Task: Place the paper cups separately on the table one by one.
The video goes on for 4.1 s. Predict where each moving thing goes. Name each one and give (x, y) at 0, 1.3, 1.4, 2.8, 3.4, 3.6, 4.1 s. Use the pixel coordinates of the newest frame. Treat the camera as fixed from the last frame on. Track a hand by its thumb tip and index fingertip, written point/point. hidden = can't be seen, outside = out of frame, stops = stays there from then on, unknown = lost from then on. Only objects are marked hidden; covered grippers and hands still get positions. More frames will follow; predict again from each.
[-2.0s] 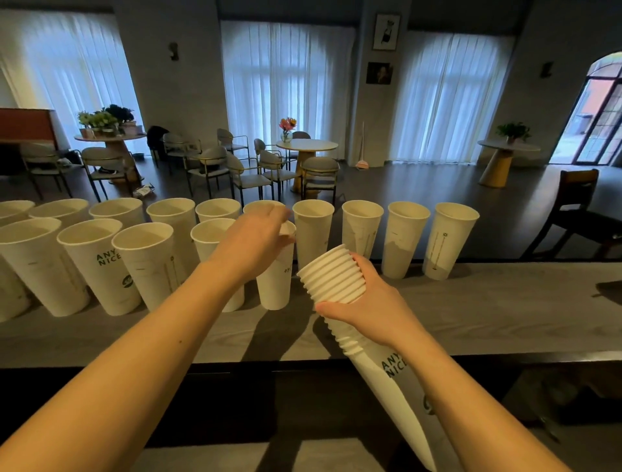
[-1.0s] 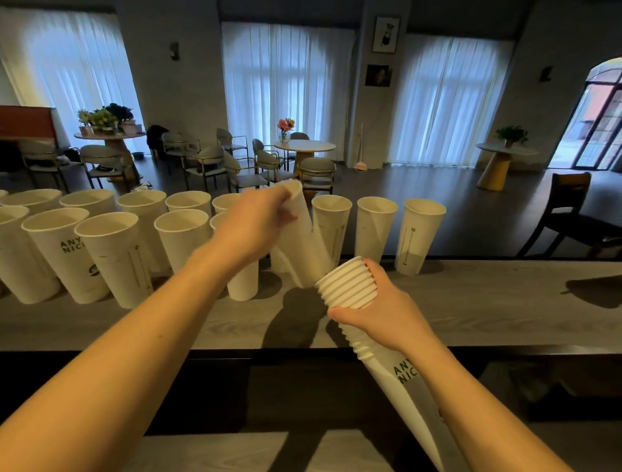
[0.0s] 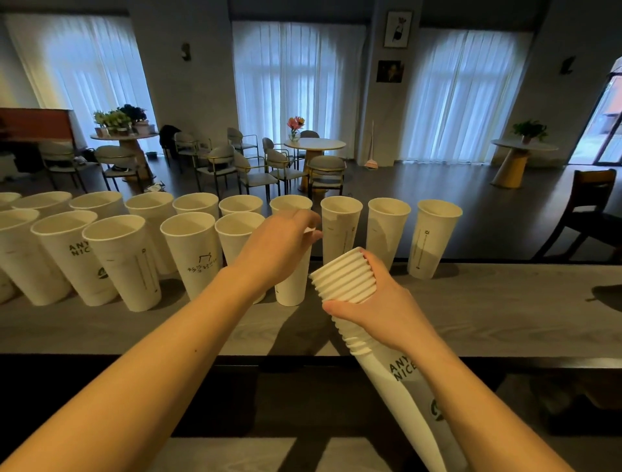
stack of white paper cups: (391, 358) (444, 362) (442, 362) (492, 382) (494, 372) (501, 373) (555, 390)
left hand: (320, 231)/(318, 217) (358, 248)/(357, 233) (359, 250)/(359, 233) (422, 252)/(421, 241) (479, 243)/(472, 251) (469, 274)/(471, 287) (516, 246)/(507, 245)
right hand: (325, 304)/(351, 246) (379, 304)/(409, 252) (377, 303)/(408, 252) (421, 307)/(458, 262) (429, 297)/(465, 262) (428, 302)/(458, 268) (478, 311)/(510, 275)

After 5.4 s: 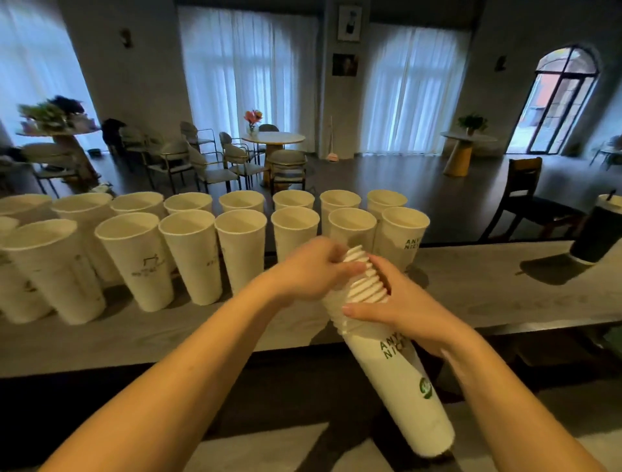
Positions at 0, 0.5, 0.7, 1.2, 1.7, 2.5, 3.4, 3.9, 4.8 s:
stack of white paper cups: (387, 350) (173, 360) (53, 376) outside outside outside outside outside (13, 390)
left hand: (365, 263)/(357, 279) (102, 266)/(115, 289) outside outside outside outside outside outside outside
right hand: (341, 313)/(353, 251) (86, 340)/(119, 261) outside outside outside outside outside outside outside/(27, 272)

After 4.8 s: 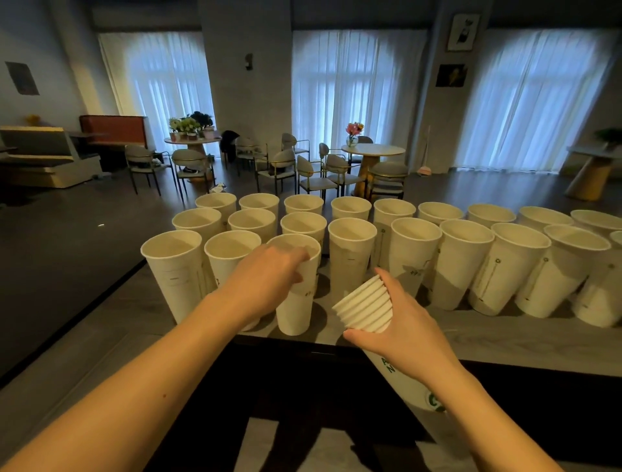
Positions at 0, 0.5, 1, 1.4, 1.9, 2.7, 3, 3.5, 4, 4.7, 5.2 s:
stack of white paper cups: (398, 360) (412, 377) (467, 397) (503, 409) (507, 407) (570, 404) (576, 397) (588, 382) outside outside outside
white paper cup: hidden hidden (379, 272) (352, 300) (353, 298) (350, 288) stops
white paper cup: hidden hidden hidden hidden hidden (469, 268) (415, 299) (410, 292) stops
white paper cup: hidden hidden hidden hidden hidden hidden hidden hidden (538, 289) (470, 300) (466, 289)
left hand: (300, 273)/(311, 260) (366, 273)/(368, 287) (382, 260)/(375, 254) (376, 291)/(375, 275) (401, 270)/(390, 238) (475, 240)/(468, 244) (446, 287)/(441, 274) (512, 266)/(493, 236) (575, 290)/(578, 287) (535, 274)/(528, 227) (621, 305)/(621, 313)
right hand: (342, 332)/(375, 262) (342, 338)/(380, 256) (389, 361)/(416, 277) (421, 359)/(456, 281) (423, 356)/(460, 275) (483, 354)/(514, 306) (492, 344)/(519, 286) (507, 331)/(529, 269) (542, 345)/(553, 285) (548, 339)/(566, 281) (577, 331)/(578, 276)

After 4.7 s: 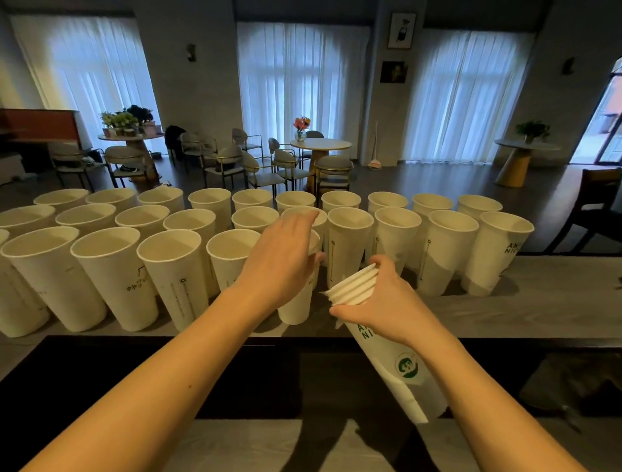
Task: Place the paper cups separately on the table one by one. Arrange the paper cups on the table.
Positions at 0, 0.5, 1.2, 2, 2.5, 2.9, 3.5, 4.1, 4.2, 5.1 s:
stack of white paper cups: (391, 347) (399, 328) (448, 350) (455, 357) (530, 348) (532, 336) (554, 326) hidden hidden hidden
white paper cup: hidden hidden (352, 279) (355, 265) stops
white paper cup: hidden hidden hidden hidden (452, 269) (440, 277) (470, 262) stops
white paper cup: hidden hidden hidden hidden hidden hidden hidden (509, 241) (487, 267) (472, 285)
white paper cup: hidden hidden hidden hidden hidden hidden hidden (614, 336) (595, 315) (520, 283)
left hand: (325, 251)/(320, 209) (375, 272)/(379, 280) (372, 265)/(367, 250) (428, 285)/(433, 306) (452, 250)/(441, 246) (440, 267)/(435, 249) (553, 286)/(545, 298) (559, 236)/(533, 219) (540, 259)/(530, 239) (530, 268)/(517, 236)
right hand: (329, 309)/(367, 256) (337, 299)/(360, 250) (384, 300)/(420, 260) (387, 307)/(418, 276) (465, 310)/(486, 273) (467, 298)/(485, 262) (500, 299)/(509, 255) (562, 296)/(587, 254) (571, 262)/(608, 240) (520, 267)/(556, 226)

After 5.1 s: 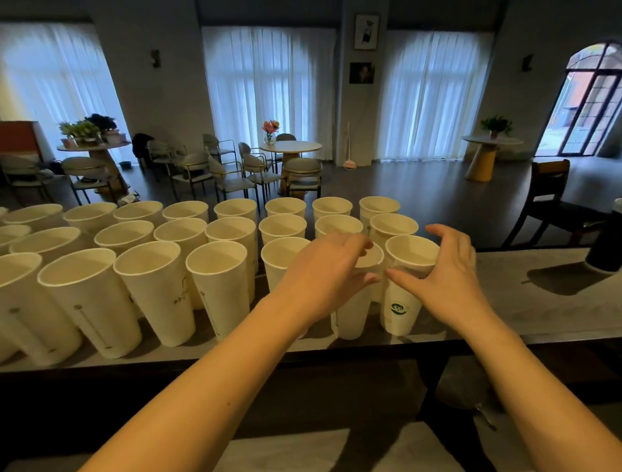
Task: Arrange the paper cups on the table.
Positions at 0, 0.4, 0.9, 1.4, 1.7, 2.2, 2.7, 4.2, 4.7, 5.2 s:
white paper cup: (49, 244) (49, 244) (49, 244) (49, 244) (57, 265) (64, 261) (67, 261) hidden (43, 241) (43, 241)
white paper cup: (183, 236) (183, 236) (183, 236) (183, 236) (179, 246) (178, 242) (164, 246) (161, 238) stops
white paper cup: (97, 304) (97, 304) (97, 304) (97, 304) (97, 304) (97, 304) (97, 304) (97, 304) (85, 302) (42, 298)
white paper cup: (162, 294) (162, 294) (167, 295) (169, 297) (169, 297) (169, 297) (169, 297) (119, 295) (97, 299) outside
white paper cup: (224, 288) (224, 288) (213, 293) (194, 292) stops
white paper cup: (287, 268) (284, 291) (290, 272) stops
left hand: (379, 275)/(372, 241) (277, 281)/(282, 258) (161, 286)/(165, 272) (89, 221)/(99, 220) (115, 224)/(93, 223) (99, 229)/(88, 222) (100, 224)/(88, 221) (116, 230)/(132, 215) (93, 298)/(89, 292) (21, 216)/(24, 216)
right hand: (386, 272)/(424, 227) (275, 272)/(282, 234) (202, 282)/(186, 258) (146, 244)/(150, 234) (158, 233)/(163, 241) (159, 231)/(161, 237) (152, 233)/(148, 239) (101, 290)/(123, 277) (114, 296)/(125, 300) outside/(3, 254)

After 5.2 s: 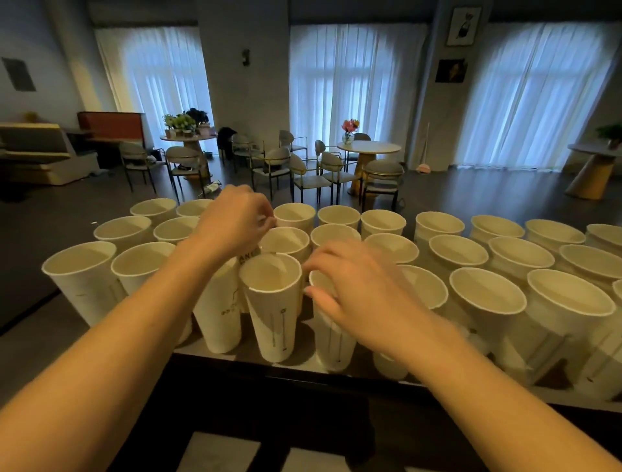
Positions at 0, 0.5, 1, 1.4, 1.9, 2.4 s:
white paper cup: (243, 255) (239, 256) (238, 242) stops
white paper cup: (454, 256) (454, 256) (454, 256) (444, 269) (451, 266) (452, 267)
left hand: (278, 218)/(275, 218) (279, 227)/(269, 218) (292, 208)/(281, 205) (408, 323)/(412, 285) (400, 309)/(400, 301) (421, 312)/(413, 265)
right hand: (305, 286)/(300, 261) (277, 294)/(273, 296) (323, 247)/(320, 236) (396, 247)/(403, 248) (408, 241)/(412, 241) (403, 224)/(402, 228)

